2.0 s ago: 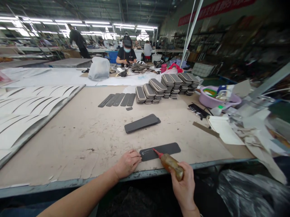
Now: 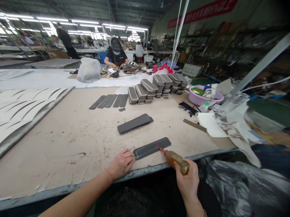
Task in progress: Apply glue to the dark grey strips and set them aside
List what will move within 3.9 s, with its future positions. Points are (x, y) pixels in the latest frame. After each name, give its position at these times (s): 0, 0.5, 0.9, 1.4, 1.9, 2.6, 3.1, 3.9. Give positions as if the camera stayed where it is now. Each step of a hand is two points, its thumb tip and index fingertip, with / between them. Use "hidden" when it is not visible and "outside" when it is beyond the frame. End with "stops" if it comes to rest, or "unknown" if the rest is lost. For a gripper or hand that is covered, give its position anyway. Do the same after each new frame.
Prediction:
amber glue bottle with red nozzle: (175, 161) (159, 164) (178, 162) (174, 162) (185, 157) (184, 156) (182, 160) (173, 157)
right hand: (177, 163)/(183, 160) (165, 166)/(168, 162) (179, 165)/(184, 161) (177, 165)/(181, 162) (186, 158)/(193, 158) (186, 157)/(192, 157) (185, 160)/(191, 160) (177, 157)/(182, 156)

